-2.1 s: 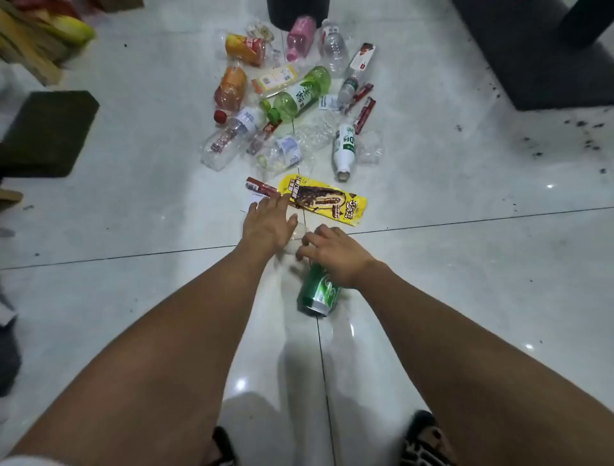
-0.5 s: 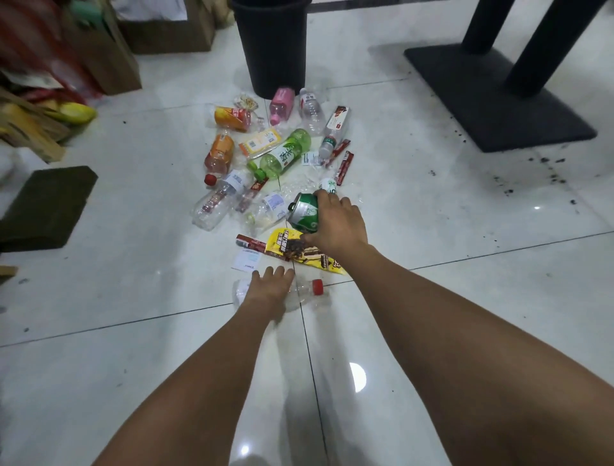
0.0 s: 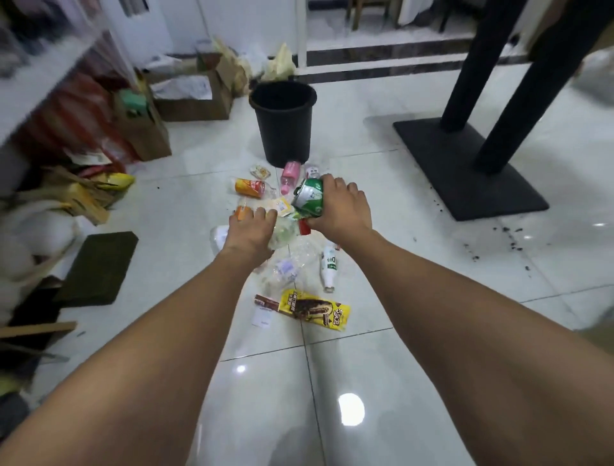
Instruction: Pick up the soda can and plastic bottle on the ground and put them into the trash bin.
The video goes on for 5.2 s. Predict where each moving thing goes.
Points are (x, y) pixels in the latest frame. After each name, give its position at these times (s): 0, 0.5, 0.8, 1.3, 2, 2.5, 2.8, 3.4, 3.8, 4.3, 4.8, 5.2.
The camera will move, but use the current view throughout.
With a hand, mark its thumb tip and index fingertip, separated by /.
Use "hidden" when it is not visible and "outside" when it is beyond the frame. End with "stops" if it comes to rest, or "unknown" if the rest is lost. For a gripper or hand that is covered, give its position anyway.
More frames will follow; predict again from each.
green soda can: (313, 197) hidden hidden hidden hidden hidden outside outside outside outside (274, 87) hidden
clear plastic bottle with red cap: (264, 233) outside hidden hidden hidden hidden outside outside outside outside (242, 67) (264, 71)
left hand: (268, 248)/(269, 210) outside unknown

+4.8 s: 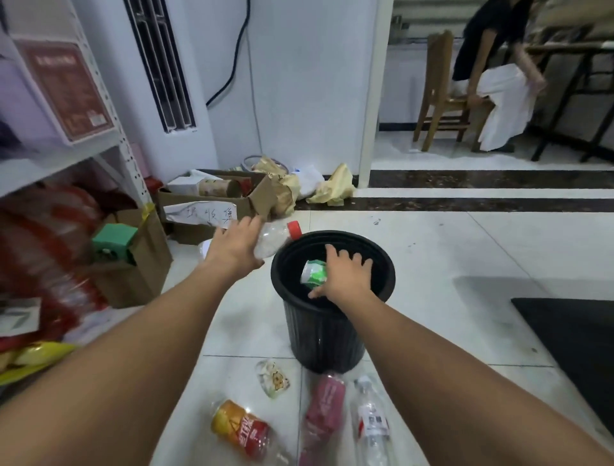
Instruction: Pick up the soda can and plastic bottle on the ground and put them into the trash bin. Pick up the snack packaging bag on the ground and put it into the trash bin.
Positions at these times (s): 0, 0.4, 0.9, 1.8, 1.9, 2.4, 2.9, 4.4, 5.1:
clear plastic bottle with red cap: (257, 241) (300, 247) (361, 297) hidden hidden hidden hidden hidden hidden
left hand: (264, 259)/(261, 219) (305, 264)/(303, 225) (313, 267)/(302, 232) (164, 358)/(173, 312) (164, 385)/(175, 335) outside/(207, 448) outside outside outside
right hand: (308, 293)/(330, 246) (350, 234)/(359, 219) (348, 238)/(350, 221) (203, 387)/(220, 339) (204, 405)/(226, 354) outside outside outside outside

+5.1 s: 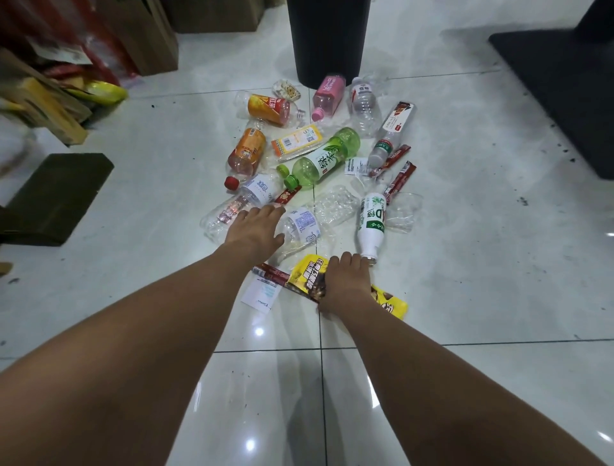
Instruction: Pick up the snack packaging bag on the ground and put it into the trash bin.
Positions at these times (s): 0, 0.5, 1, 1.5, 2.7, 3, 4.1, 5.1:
yellow snack wrapper: (336, 285) (343, 214) (350, 189) (351, 191) outside outside outside outside
red stick sachet: (275, 276) (275, 276) (275, 276) (279, 269) outside outside outside hidden
left hand: (284, 231)/(282, 202) (284, 234)/(290, 214) (292, 294)/(299, 275) (290, 275)/(306, 264) outside outside outside outside
right hand: (322, 299)/(335, 261) (326, 223)/(343, 193) (329, 198)/(350, 159) (329, 199)/(347, 162) outside outside outside outside

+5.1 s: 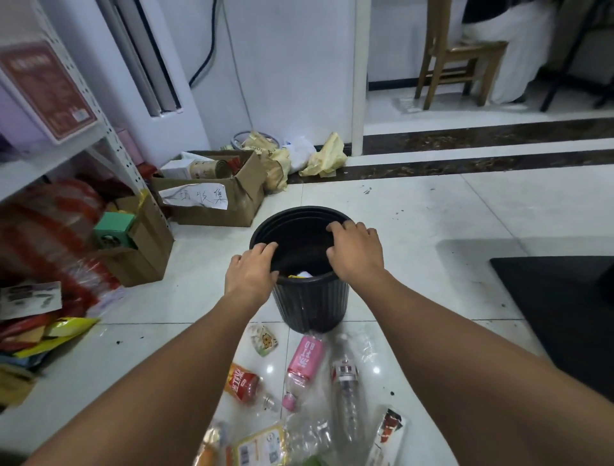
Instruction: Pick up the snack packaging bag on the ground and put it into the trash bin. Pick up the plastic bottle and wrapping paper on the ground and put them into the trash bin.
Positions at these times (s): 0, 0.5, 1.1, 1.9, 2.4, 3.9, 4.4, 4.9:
left hand: (275, 265)/(273, 236) (235, 335)/(230, 290) outside/(164, 425) outside outside outside outside outside
right hand: (335, 243)/(332, 222) (303, 323)/(312, 276) outside/(244, 426) outside outside outside outside outside

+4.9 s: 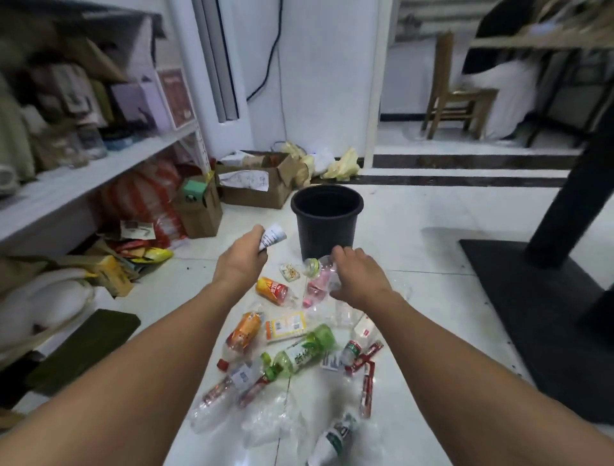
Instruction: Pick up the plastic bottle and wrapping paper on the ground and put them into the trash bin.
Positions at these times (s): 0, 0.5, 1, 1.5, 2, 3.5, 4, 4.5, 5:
white paper label: (272, 236) (306, 172) (326, 181) hidden hidden hidden hidden hidden hidden
clear bottle with yellow-green neck ring: (333, 275) (364, 178) (346, 186) (337, 183) (327, 214) (338, 200) stops
left hand: (261, 247)/(262, 243) (299, 187)/(298, 185) (322, 192)/(317, 186) (309, 192)/(305, 189) (289, 188)/(286, 185) (291, 259)/(286, 236) (284, 298)/(280, 276) (302, 367)/(302, 344) (287, 412)/(290, 384)
right hand: (332, 286)/(334, 254) (359, 181)/(370, 157) (345, 181)/(353, 165) (328, 178)/(342, 160) (328, 211)/(331, 184) (331, 262)/(337, 238) (319, 302)/(325, 277) (328, 374)/(329, 344) (329, 420)/(314, 383)

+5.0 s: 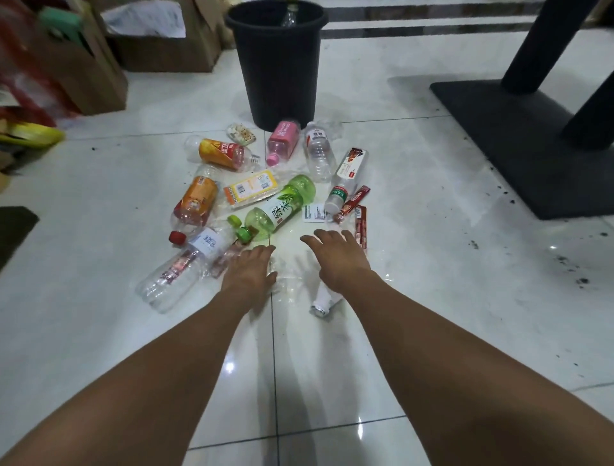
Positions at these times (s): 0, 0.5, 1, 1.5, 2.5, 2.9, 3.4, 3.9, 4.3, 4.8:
white bottle with green label: (329, 294) (329, 294) (330, 289) (325, 234) (346, 108) outside outside outside (273, 28) hidden
crumpled clear plastic wrap: (278, 282) (278, 282) (271, 286) (263, 305) (264, 136) outside outside outside outside outside
left hand: (275, 268)/(272, 240) (273, 297)/(272, 256) (274, 297)/(272, 258) (257, 310)/(273, 289) (246, 117)/(256, 120) outside outside outside outside outside
right hand: (328, 262)/(303, 229) (338, 282)/(313, 258) (331, 294)/(318, 274) (325, 249)/(321, 215) (349, 104)/(350, 67) outside outside outside (260, 5)/outside outside

